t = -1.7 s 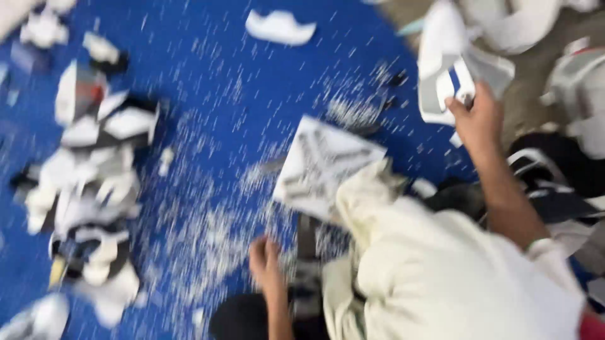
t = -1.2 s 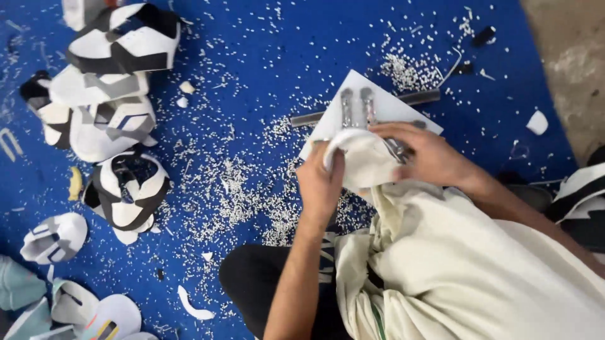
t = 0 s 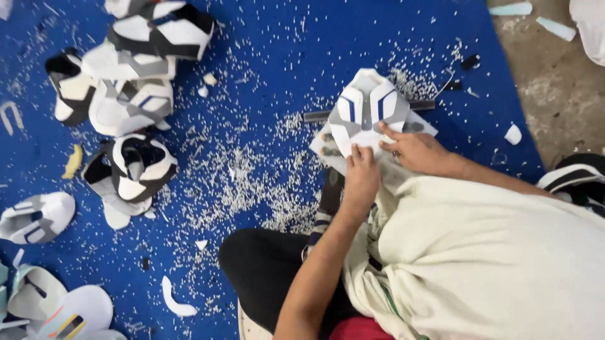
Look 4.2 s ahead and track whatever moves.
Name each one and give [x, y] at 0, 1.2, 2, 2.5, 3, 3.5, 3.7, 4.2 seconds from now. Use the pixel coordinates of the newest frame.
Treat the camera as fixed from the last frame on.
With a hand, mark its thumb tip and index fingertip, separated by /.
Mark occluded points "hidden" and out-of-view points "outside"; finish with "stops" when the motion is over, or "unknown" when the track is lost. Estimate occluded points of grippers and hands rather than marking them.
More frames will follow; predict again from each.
white and grey shoe upper with blue stripes: [369, 113] [366, 119] [371, 96] stops
flat metal bar with wrapped handle: [327, 203] hidden [319, 187] [363, 156] [286, 226] [345, 143] [306, 241] [321, 199]
small metal hole punch: hidden [403, 128] [377, 112] [379, 105] [381, 98] [382, 90] [376, 104] [375, 94]
left hand: [372, 167]/[369, 155] [358, 196]/[355, 174] [333, 232]/[305, 197] [368, 199]/[350, 186] [366, 215]/[334, 200] [363, 191]/[344, 186] [365, 190]/[344, 185] [361, 189]/[340, 181]
right hand: [401, 153]/[379, 144] [395, 136]/[387, 133] [375, 119]/[371, 121] [378, 126]/[368, 118] [376, 108]/[372, 111] [375, 98]/[372, 105] [371, 108]/[369, 110] [372, 98]/[367, 100]

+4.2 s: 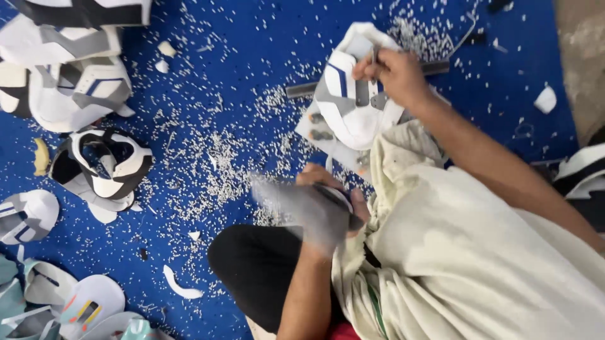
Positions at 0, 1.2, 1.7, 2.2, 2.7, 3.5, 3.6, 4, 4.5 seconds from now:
flat metal bar with wrapped handle: [307, 208] [309, 161] [340, 137] [277, 198] [329, 143] [331, 143] [314, 156] [333, 129] [335, 132]
small metal hole punch: [373, 60] [385, 42] [393, 36] [354, 77] [358, 65] [354, 66] [350, 61] [356, 71] [354, 69]
left hand: [357, 187]/[332, 178] [355, 204]/[329, 195] [353, 180]/[333, 170] [339, 230]/[300, 219] [347, 190]/[326, 181] [348, 188]/[328, 180] [349, 196]/[324, 191] [350, 179]/[331, 166] [350, 177]/[330, 169]
right hand: [371, 66]/[364, 69] [378, 37]/[379, 47] [397, 24]/[390, 32] [346, 85]/[344, 88] [351, 69]/[347, 72] [346, 70]/[341, 71] [342, 66]/[341, 69] [349, 75]/[345, 73] [352, 70]/[347, 72]

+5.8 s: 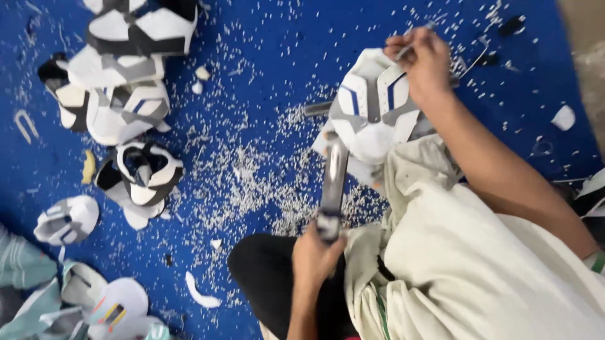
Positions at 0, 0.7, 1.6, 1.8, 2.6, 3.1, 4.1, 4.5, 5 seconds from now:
white and grey shoe upper with blue stripes: [373, 106] [371, 28] [83, 151] stops
white and grey shoe upper with blue stripes: hidden outside [350, 34] [365, 101] [365, 99] [378, 108] [361, 97] stops
flat metal bar with wrapped handle: [332, 189] [339, 215] [339, 215] [339, 215] [339, 215] [339, 215] [339, 215] [336, 204] [298, 179]
small metal hole punch: [412, 43] hidden hidden hidden hidden [467, 128] [400, 89] [383, 98] [373, 108]
left hand: [343, 237]/[321, 230] [341, 63]/[327, 56] [324, 47]/[323, 25] [345, 132]/[353, 113] [378, 167]/[373, 152] [352, 134]/[334, 121] [338, 191]/[313, 170] [345, 235]/[320, 210] [336, 235]/[289, 198]
right hand: [417, 35]/[405, 46] outside [382, 31]/[381, 11] [397, 109]/[386, 88] [404, 134]/[392, 129] [461, 125]/[453, 111] [391, 94]/[393, 92] [377, 102]/[377, 105] [374, 112]/[359, 106]

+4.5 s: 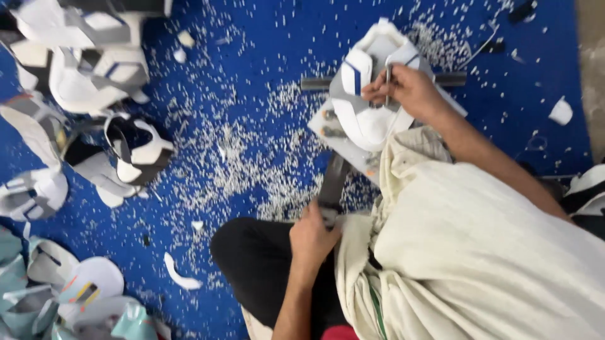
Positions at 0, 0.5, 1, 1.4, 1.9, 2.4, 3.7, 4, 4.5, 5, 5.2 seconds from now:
flat metal bar with wrapped handle: [331, 194] [297, 172] [329, 144] [289, 277] [282, 255] [288, 168] [213, 272] [353, 117] [296, 172] [340, 139] [311, 148]
small metal hole punch: [388, 81] [376, 92] [395, 60] [387, 84] [385, 66] [382, 57] [391, 34] [394, 42] [359, 78] [364, 62] [366, 55]
left hand: [338, 226]/[314, 198] [335, 233]/[285, 191] [350, 188]/[333, 182] [357, 219]/[342, 214] [360, 194]/[332, 185] [353, 175]/[331, 166] [351, 211]/[317, 198] [362, 168]/[343, 154] [338, 207]/[318, 204] [350, 182]/[333, 175] [342, 189]/[322, 184]
right hand: [381, 85]/[380, 88] [377, 96]/[361, 88] [387, 62]/[384, 68] [380, 92]/[374, 89] [379, 69]/[375, 71] [376, 60]/[375, 62] [384, 39]/[381, 46] [393, 44]/[389, 49] [355, 84]/[352, 86] [352, 97]/[346, 91] [357, 60]/[354, 64]

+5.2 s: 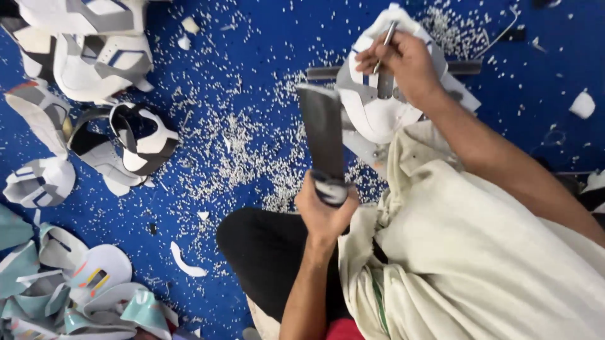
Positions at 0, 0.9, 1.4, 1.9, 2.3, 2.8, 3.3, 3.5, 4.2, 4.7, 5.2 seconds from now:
white and grey shoe upper with blue stripes: [388, 74] [388, 74] [388, 74] [388, 74] [388, 74] [388, 74] [408, 59] [476, 23] outside stops
black and white shoe upper: hidden hidden hidden hidden hidden hidden hidden hidden hidden [510, 2] outside
flat metal bar with wrapped handle: [323, 142] [284, 266] [312, 199] [285, 215] [337, 118] [346, 133] [344, 186] stops
small metal hole punch: [385, 45] [375, 61] [376, 54] [383, 40] [389, 22] [400, 38] [556, 103] outside outside hidden hidden
left hand: [353, 185]/[332, 179] [354, 192]/[328, 182] [359, 173]/[336, 167] [361, 181]/[336, 174] [361, 170]/[341, 163] [358, 181]/[341, 168] [336, 100]/[316, 88] [394, 18]/[373, 12] [344, 136]/[337, 124] [385, 96]/[346, 49] outside
right hand: [375, 51]/[371, 55] [371, 61]/[368, 66] [372, 56]/[367, 58] [380, 40]/[376, 47] [382, 21]/[378, 29] [393, 46]/[390, 45] [540, 101]/[532, 90] outside outside [450, 139]/[438, 117] [433, 11]/outside

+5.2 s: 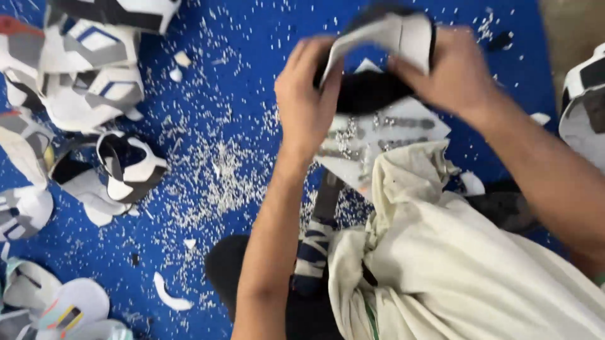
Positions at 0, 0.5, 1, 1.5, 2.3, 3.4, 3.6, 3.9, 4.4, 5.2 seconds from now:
black and white shoe upper: [376, 59] [369, 128] [372, 110] [370, 129] stops
flat metal bar with wrapped handle: [319, 231] [319, 231] [319, 231] [328, 224] [364, 175] [304, 261] [361, 158] [310, 215] [316, 199] [352, 169]
small metal hole punch: hidden hidden hidden [378, 127] hidden [380, 107] [381, 106] [381, 105] [385, 99] [381, 105]
left hand: [336, 64]/[334, 46] [349, 183]/[364, 162] [370, 188]/[366, 164] [331, 256]/[309, 220] [362, 226]/[344, 212] [361, 225]/[336, 212] [362, 209]/[345, 193] [358, 214]/[335, 206] [359, 216]/[336, 205] [360, 194]/[344, 191]
right hand: [390, 77]/[393, 52] [404, 172]/[382, 146] [396, 154]/[385, 139] [373, 127]/[372, 128] [373, 146]/[365, 136] [375, 109]/[370, 112] [376, 123]/[368, 122] [378, 106]/[374, 110] [382, 94]/[379, 102] [378, 101]/[376, 101]

